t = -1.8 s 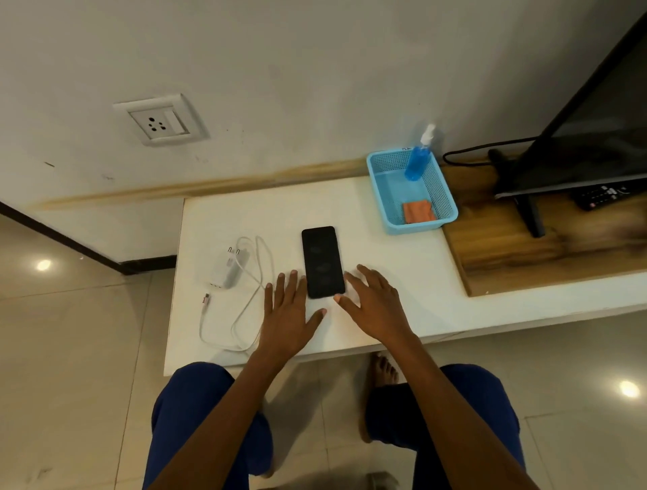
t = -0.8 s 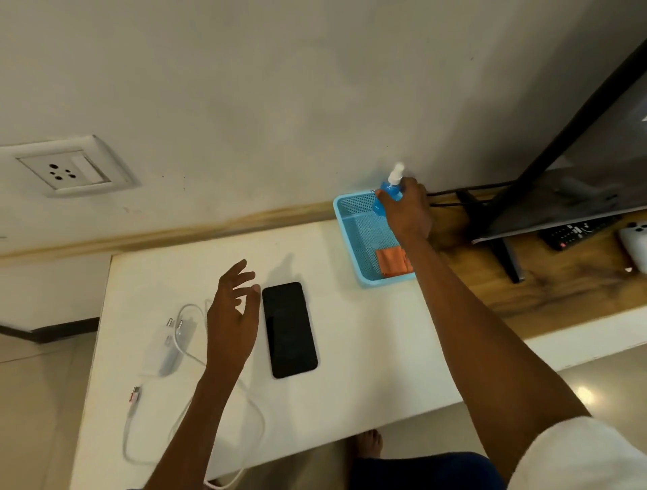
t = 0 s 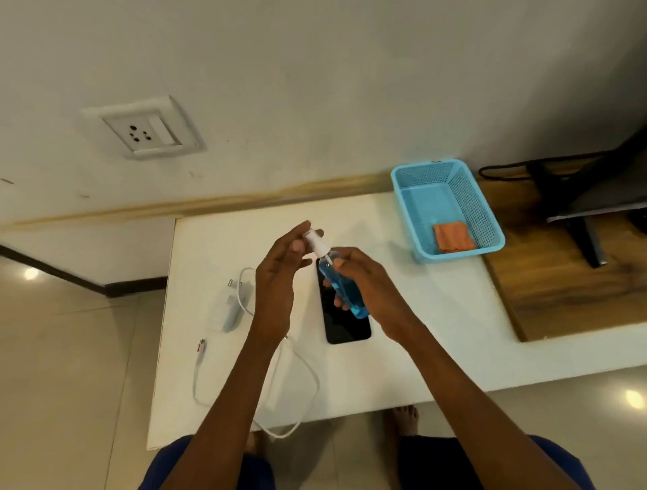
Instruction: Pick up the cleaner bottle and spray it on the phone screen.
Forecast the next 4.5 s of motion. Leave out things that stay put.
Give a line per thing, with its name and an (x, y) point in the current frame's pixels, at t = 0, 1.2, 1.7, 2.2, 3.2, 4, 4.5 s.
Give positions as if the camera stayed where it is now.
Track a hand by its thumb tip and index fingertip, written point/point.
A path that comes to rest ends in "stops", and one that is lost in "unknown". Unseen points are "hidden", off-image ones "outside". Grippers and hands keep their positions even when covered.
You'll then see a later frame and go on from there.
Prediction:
blue spray bottle: (342, 285) (378, 302) (369, 303) (393, 281) (406, 279) (401, 278) (392, 287)
clear bottle cap: (311, 236) (351, 271) (333, 254) (317, 237) hidden hidden hidden
left hand: (296, 240)/(302, 224) (350, 259)/(343, 270) (338, 254)/(332, 292) (313, 232)/(316, 236) (343, 231)/(340, 220) (330, 229)/(329, 213) (327, 271)/(337, 268)
right hand: (333, 258)/(325, 259) (342, 290)/(351, 281) (347, 303)/(360, 307) (369, 272)/(383, 279) (381, 261)/(390, 271) (377, 261)/(385, 269) (378, 250)/(385, 240)

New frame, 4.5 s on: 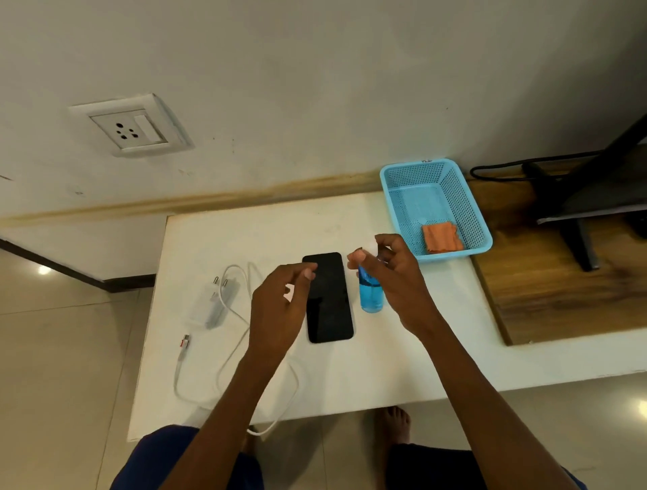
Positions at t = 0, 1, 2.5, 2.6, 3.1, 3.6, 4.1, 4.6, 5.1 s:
blue spray bottle: (370, 288) (387, 282) (376, 301) (371, 306) (357, 308) (360, 294) (354, 276) stops
left hand: (306, 270)/(315, 268) (293, 259)/(300, 254) (328, 350)/(290, 279) (329, 356)/(291, 285) (320, 344)/(297, 281) (320, 343)/(296, 278) (319, 317)/(299, 264) stops
right hand: (355, 250)/(366, 240) (374, 239)/(386, 213) (352, 299)/(347, 260) (349, 309)/(342, 272) (346, 308)/(337, 283) (348, 291)/(343, 263) (337, 267)/(333, 250) (338, 268)/(336, 253) (339, 264)/(337, 245)

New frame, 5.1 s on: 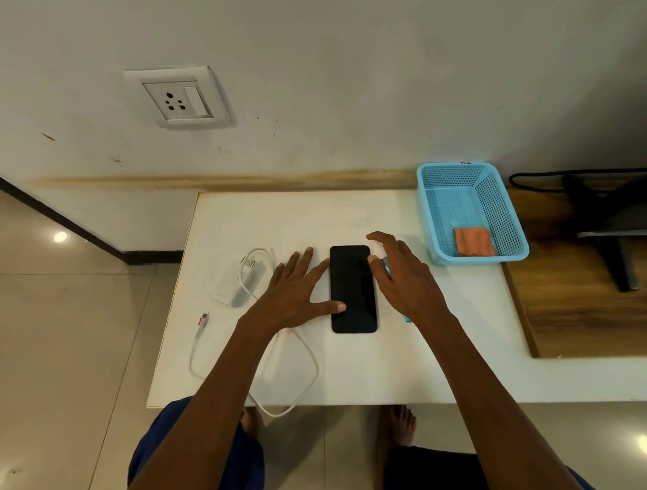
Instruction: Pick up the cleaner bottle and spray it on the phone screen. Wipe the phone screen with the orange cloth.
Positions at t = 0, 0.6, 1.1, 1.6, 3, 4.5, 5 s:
blue spray bottle: (386, 267) (408, 252) (400, 241) (367, 249) (432, 236) (398, 196) (398, 196)
clear bottle cap: hidden hidden (320, 215) (311, 232) (454, 189) (411, 165) (411, 165)
orange cloth: (473, 241) (473, 241) (473, 241) (473, 241) (473, 241) (469, 242) (378, 273)
left hand: (341, 304)/(326, 256) (362, 226)/(355, 207) (329, 214)/(330, 200) (309, 231)/(314, 218) (370, 243)/(376, 230) (352, 241)/(356, 231) (304, 242)/(327, 233)
right hand: (372, 256)/(371, 237) (394, 264)/(407, 229) (384, 249)/(398, 221) (357, 261)/(363, 232) (428, 227)/(442, 212) (470, 225)/(473, 227) (394, 268)/(385, 258)

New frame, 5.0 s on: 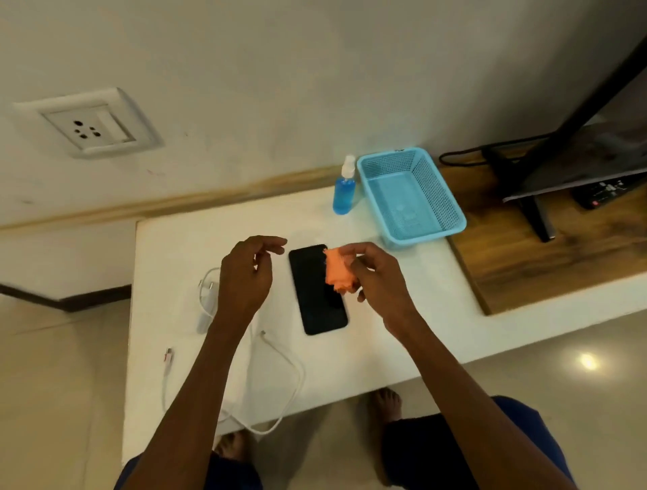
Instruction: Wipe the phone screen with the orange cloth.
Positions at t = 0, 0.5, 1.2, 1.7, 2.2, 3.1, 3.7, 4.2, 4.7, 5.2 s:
orange cloth: (339, 270) (311, 257) (313, 258) (317, 255) (307, 249) (307, 258) (333, 229) (310, 253) (315, 253) (317, 249)
black smartphone: (317, 289) (317, 289) (317, 289) (317, 289) (317, 289) (317, 289) (317, 289) (317, 289) (313, 287) (291, 270)
left hand: (260, 254)/(282, 241) (291, 252)/(299, 245) (278, 243)/(282, 229) (298, 255)/(299, 262) (286, 236)/(304, 244) (290, 249)/(286, 245) (286, 258)/(281, 253) (355, 344)/(283, 305) (342, 321)/(291, 306) (280, 307)/(249, 272)
right hand: (352, 262)/(342, 254) (324, 257)/(320, 244) (322, 260)/(328, 233) (342, 238)/(345, 233) (301, 260)/(310, 242) (321, 268)/(306, 254) (346, 238)/(340, 223) (323, 269)/(309, 249) (323, 263)/(314, 248) (320, 278)/(319, 248)

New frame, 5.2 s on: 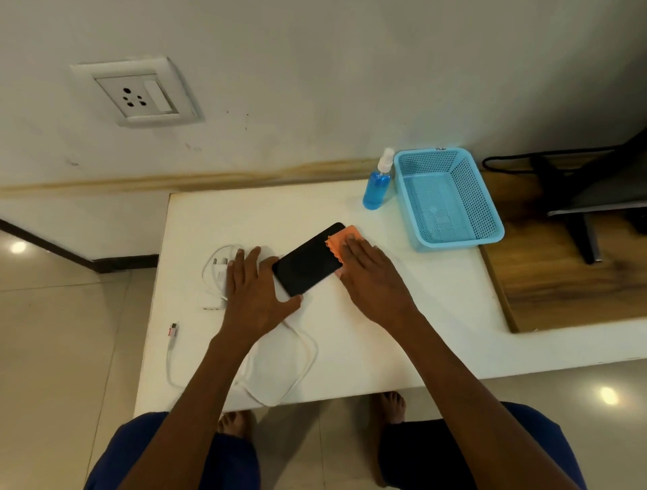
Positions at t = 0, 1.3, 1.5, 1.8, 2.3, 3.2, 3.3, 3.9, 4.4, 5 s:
orange cloth: (343, 241) (346, 244) (345, 244) (344, 242) (340, 245) (290, 272) (291, 271) (335, 228) (281, 261) (304, 279)
left hand: (298, 295)/(272, 256) (301, 291)/(279, 251) (301, 290)/(279, 250) (301, 290)/(279, 250) (301, 290)/(279, 251) (292, 284)/(273, 253) (292, 284)/(272, 254) (300, 289)/(273, 252) (281, 286)/(262, 256) (300, 288)/(269, 253)
right hand: (342, 271)/(344, 241) (355, 261)/(352, 234) (355, 264)/(345, 236) (345, 271)/(344, 241) (342, 272)/(340, 242) (290, 307)/(286, 275) (290, 306)/(288, 273) (329, 252)/(337, 228) (281, 290)/(275, 261) (311, 301)/(300, 277)

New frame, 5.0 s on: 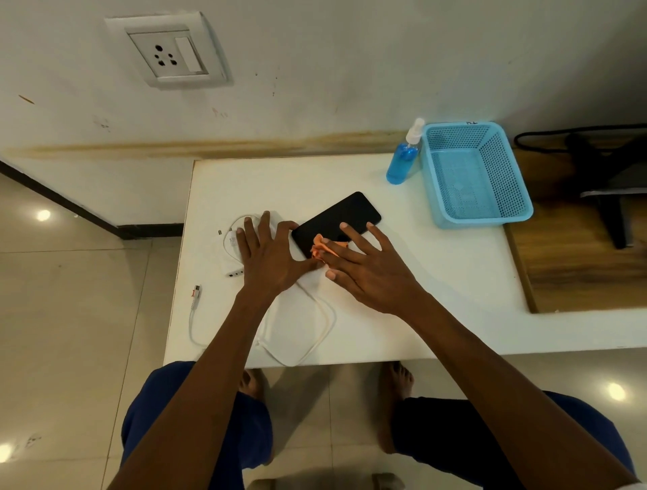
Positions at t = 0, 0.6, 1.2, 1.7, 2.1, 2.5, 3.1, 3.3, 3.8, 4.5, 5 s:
orange cloth: (326, 249) (356, 224) (367, 212) (342, 191) (310, 216) (359, 202) (344, 223) (368, 212) (357, 225) (336, 195) (330, 235)
right hand: (333, 270)/(322, 247) (356, 250)/(355, 223) (364, 238)/(368, 213) (340, 214)/(343, 192) (311, 241)/(309, 216) (358, 227)/(362, 205) (343, 249)/(343, 223) (368, 238)/(371, 213) (358, 253)/(359, 224) (333, 219)/(336, 198) (333, 263)/(329, 237)

